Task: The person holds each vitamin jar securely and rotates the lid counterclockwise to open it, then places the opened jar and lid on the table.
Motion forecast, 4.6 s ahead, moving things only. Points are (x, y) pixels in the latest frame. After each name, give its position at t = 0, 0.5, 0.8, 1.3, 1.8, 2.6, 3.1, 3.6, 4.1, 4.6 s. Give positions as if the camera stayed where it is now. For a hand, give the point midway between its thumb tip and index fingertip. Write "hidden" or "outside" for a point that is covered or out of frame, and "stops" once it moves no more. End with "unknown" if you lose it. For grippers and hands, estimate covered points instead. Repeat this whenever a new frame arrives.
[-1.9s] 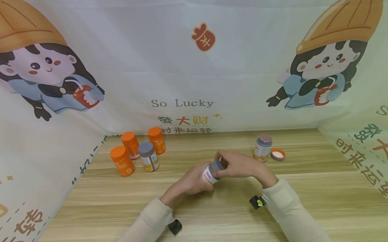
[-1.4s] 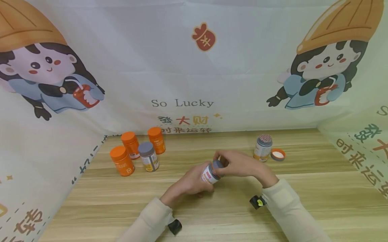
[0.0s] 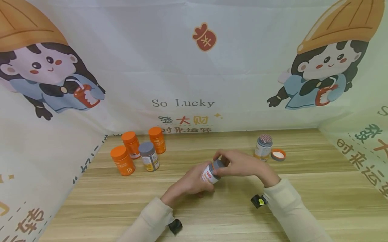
gray vitamin jar with white and orange label: (210, 176) (210, 175) (210, 176) (210, 175) (210, 176) (210, 173) (213, 158) (221, 150) (225, 150) (225, 150)
gray lid with orange interior: (218, 167) (219, 166) (219, 167) (220, 166) (219, 168) (226, 160) (238, 149) (248, 141) (250, 139) (243, 147)
left hand: (208, 177) (208, 177) (209, 176) (208, 177) (209, 176) (209, 175) (213, 154) (218, 144) (223, 145) (222, 145)
right hand: (208, 163) (210, 165) (208, 163) (210, 167) (207, 163) (215, 162) (225, 150) (233, 141) (237, 139) (234, 146)

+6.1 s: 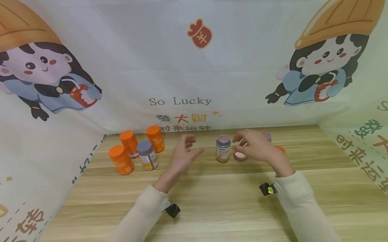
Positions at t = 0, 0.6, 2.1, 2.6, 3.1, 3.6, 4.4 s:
gray vitamin jar with white and yellow label: (149, 159) (149, 159) (150, 159) (156, 157) (164, 158) (178, 166) (202, 178)
gray lid with orange interior: (144, 147) (144, 147) (146, 147) (156, 146) (166, 147) (182, 152) (209, 167)
left hand: (194, 140) (150, 136) (152, 149) (159, 148) (168, 149) (181, 158) (204, 175)
right hand: (225, 143) (214, 154) (212, 160) (212, 159) (212, 160) (211, 161) (204, 165)

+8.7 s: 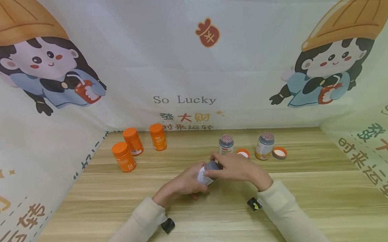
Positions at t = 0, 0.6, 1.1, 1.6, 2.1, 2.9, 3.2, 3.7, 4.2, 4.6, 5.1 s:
gray lid with orange interior: (212, 167) (213, 168) (213, 168) (213, 168) (213, 168) (213, 168) (213, 168) (214, 167) (215, 169) (215, 167) (218, 161)
right hand: (204, 166) (206, 168) (210, 168) (207, 167) (208, 167) (208, 167) (206, 166) (206, 166) (206, 166) (206, 166) (209, 159)

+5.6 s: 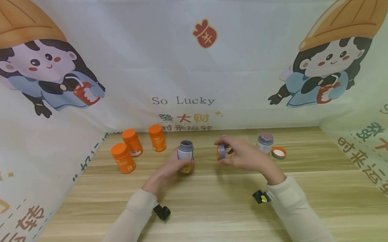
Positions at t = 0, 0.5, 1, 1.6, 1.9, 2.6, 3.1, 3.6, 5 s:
gray vitamin jar with white and yellow label: (186, 157) (175, 147) (176, 149) stops
gray lid with orange interior: (221, 152) (226, 142) (226, 141) (205, 144) (200, 149) (199, 156) stops
orange vitamin jar: (123, 158) (123, 158) (123, 158) (123, 158) (123, 158) (123, 158) (123, 158) hidden (134, 157)
left hand: (187, 153) (176, 141) (176, 143) (178, 146) (177, 146) (177, 146) (173, 147) (135, 135) (141, 155)
right hand: (211, 151) (216, 142) (215, 140) (196, 144) (192, 148) (191, 156) (192, 156) (192, 149) (222, 161)

